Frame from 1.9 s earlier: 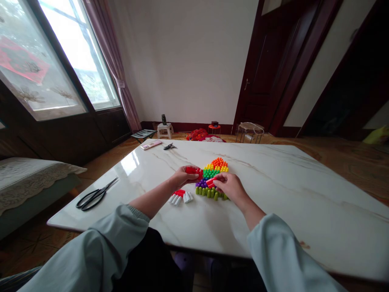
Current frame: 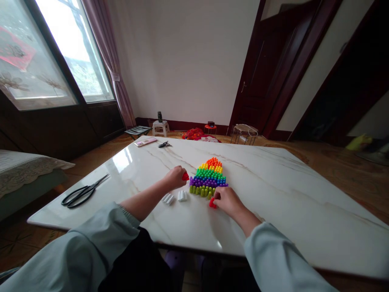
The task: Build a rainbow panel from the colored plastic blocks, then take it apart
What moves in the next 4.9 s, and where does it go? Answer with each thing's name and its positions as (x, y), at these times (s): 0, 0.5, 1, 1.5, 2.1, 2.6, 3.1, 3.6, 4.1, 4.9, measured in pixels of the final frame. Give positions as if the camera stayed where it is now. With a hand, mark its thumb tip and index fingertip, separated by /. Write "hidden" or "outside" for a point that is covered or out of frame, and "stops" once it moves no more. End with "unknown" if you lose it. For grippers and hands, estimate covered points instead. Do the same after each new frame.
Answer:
red plastic block: (213, 203) (213, 195) (195, 197) stops
red plastic block: hidden hidden hidden hidden (200, 172) (204, 177) (205, 193) (199, 196) stops
red plastic block: hidden hidden hidden hidden hidden hidden hidden hidden (197, 182) (210, 176)
left hand: (183, 181)/(186, 178) (184, 182)/(186, 179) (187, 181)/(188, 178) (194, 181)/(195, 181) (203, 178)/(204, 173) (203, 177)/(203, 172) (198, 180)/(196, 178) (202, 178)/(201, 177) (195, 164)/(201, 177) (200, 173)/(200, 174)
right hand: (216, 201)/(215, 202) (216, 195)/(215, 196) (200, 195)/(198, 197) (197, 188)/(196, 187) (200, 174)/(203, 175) (203, 180)/(209, 179) (207, 193)/(206, 193) (201, 192)/(199, 193) (203, 182)/(201, 183) (204, 178)/(205, 176)

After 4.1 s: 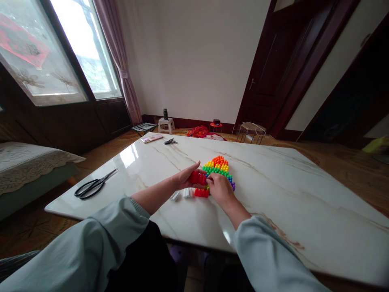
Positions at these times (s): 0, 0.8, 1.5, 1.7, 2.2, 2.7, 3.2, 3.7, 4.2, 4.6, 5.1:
red plastic block: (202, 178) (216, 173) (223, 178) (237, 178) (242, 195) (240, 194) stops
red plastic block: hidden hidden (171, 186) (172, 186) (178, 179) (207, 173) (216, 184) (213, 196) (207, 196) (205, 195) (209, 193)
left hand: (201, 160)/(206, 174) (206, 170)/(206, 172) (176, 187)/(170, 180) (176, 188)/(172, 182) (175, 184)/(176, 182) (209, 172)/(204, 169) (206, 191)/(203, 191) (192, 198)/(190, 197) (195, 193)/(189, 196) (201, 196)/(192, 200) (199, 194)/(190, 196)
right hand: (208, 179)/(207, 181) (210, 176)/(211, 173) (224, 177)/(225, 177) (237, 179)/(237, 179) (246, 202)/(244, 194) (206, 178)/(208, 172) (217, 186)/(216, 184) (217, 197)/(215, 196) (213, 194)/(210, 192) (210, 192)/(209, 190) (238, 192)/(238, 187)

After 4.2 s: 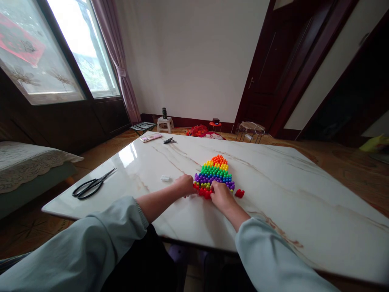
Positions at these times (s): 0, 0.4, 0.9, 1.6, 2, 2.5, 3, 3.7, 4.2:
red plastic block: (240, 193) (240, 193) (239, 194) (238, 191) (233, 205) (215, 192) stops
red plastic block: hidden hidden hidden hidden hidden (197, 175) (205, 169) (224, 173) (224, 194)
left hand: (196, 192)/(190, 195) (202, 194)/(193, 199) (200, 192)/(191, 195) (199, 190)/(191, 192) (206, 178)/(197, 182) (205, 160)/(207, 171) (209, 171)/(211, 166) (212, 168)/(211, 166) (195, 167)/(194, 166)
right hand: (214, 193)/(210, 191) (211, 191)/(209, 189) (239, 190)/(239, 186) (237, 195)/(240, 188) (238, 208)/(234, 204) (218, 192)/(217, 192) (212, 175)/(213, 173) (227, 176)/(230, 174) (229, 195)/(229, 194)

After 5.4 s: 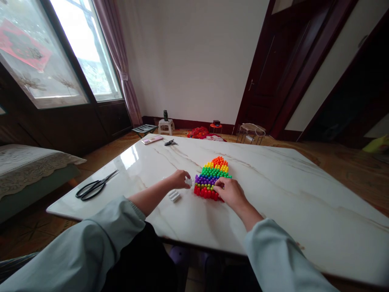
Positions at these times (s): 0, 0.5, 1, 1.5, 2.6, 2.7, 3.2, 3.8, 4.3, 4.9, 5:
white plastic block: (188, 182) (207, 176) (226, 169) (230, 172) (241, 204) (242, 203) (231, 199) (230, 199) (230, 199) (230, 199) hidden
white plastic block: (167, 180) (167, 180) (167, 180) (169, 183) hidden hidden hidden (190, 179) (213, 182) (230, 206) (226, 206)
left hand: (189, 188)/(190, 180) (210, 188)/(209, 177) (167, 180)/(168, 173) (171, 186)/(171, 180) (180, 185)/(177, 182) (181, 186)/(177, 182) (183, 186)/(178, 182) (190, 182)/(194, 179) (214, 189)/(215, 181) (205, 185)/(209, 182) (204, 185)/(208, 182)
right hand: (216, 187)/(215, 188) (205, 180)/(207, 175) (223, 170)/(224, 170) (230, 173)/(231, 170) (246, 211)/(234, 203) (244, 208)/(237, 196) (237, 199)/(234, 197) (236, 191)/(236, 191) (211, 187)/(214, 184) (238, 208)/(233, 206) (234, 207)/(230, 205)

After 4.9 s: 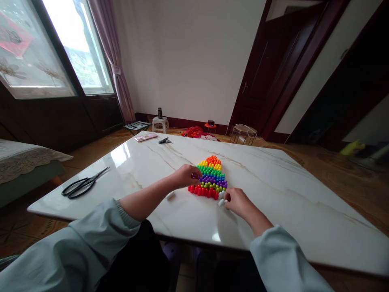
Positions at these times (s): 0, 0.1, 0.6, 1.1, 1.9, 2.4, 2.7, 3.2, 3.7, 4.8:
rainbow block panel: (209, 178) (209, 178) (209, 178) (209, 178) (209, 178) (209, 178) (209, 178) (209, 178) (213, 171) (192, 161)
white plastic block: (171, 195) (171, 195) (171, 195) (166, 195) (202, 195) (205, 195) (206, 196) (205, 197) (206, 194) hidden
white plastic block: (222, 202) (219, 202) (215, 197) (213, 196) (215, 197) (215, 197) (215, 197) (215, 197) (215, 194) hidden
left hand: (198, 182)/(202, 179) (197, 182)/(201, 179) (194, 180)/(197, 178) (170, 199)/(172, 189) (196, 192)/(198, 191) (198, 192)/(199, 194) (205, 189)/(203, 184) (195, 211)/(184, 182) (207, 199)/(195, 172) (185, 191)/(186, 175)
right hand: (229, 204)/(225, 202) (226, 203)/(222, 201) (221, 197)/(218, 195) (219, 197)/(216, 193) (221, 185)/(221, 183) (222, 187)/(222, 187) (226, 185)/(226, 183) (216, 210)/(231, 191) (211, 192)/(229, 178) (185, 180)/(188, 170)

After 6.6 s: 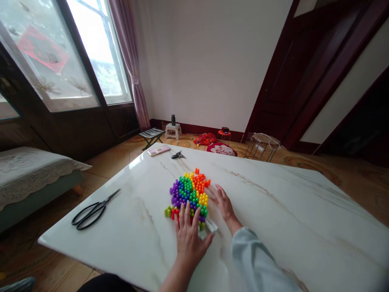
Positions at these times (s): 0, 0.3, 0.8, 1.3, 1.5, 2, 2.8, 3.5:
left hand: (208, 231)/(201, 209) (199, 225)/(197, 209) (216, 230)/(219, 213) (217, 228)/(218, 215) (218, 232)/(222, 218) (213, 250)/(218, 234) (208, 248)/(216, 235) (186, 204)/(181, 196)
right hand: (218, 190)/(215, 185) (201, 224)/(207, 208) (216, 244)/(217, 227) stops

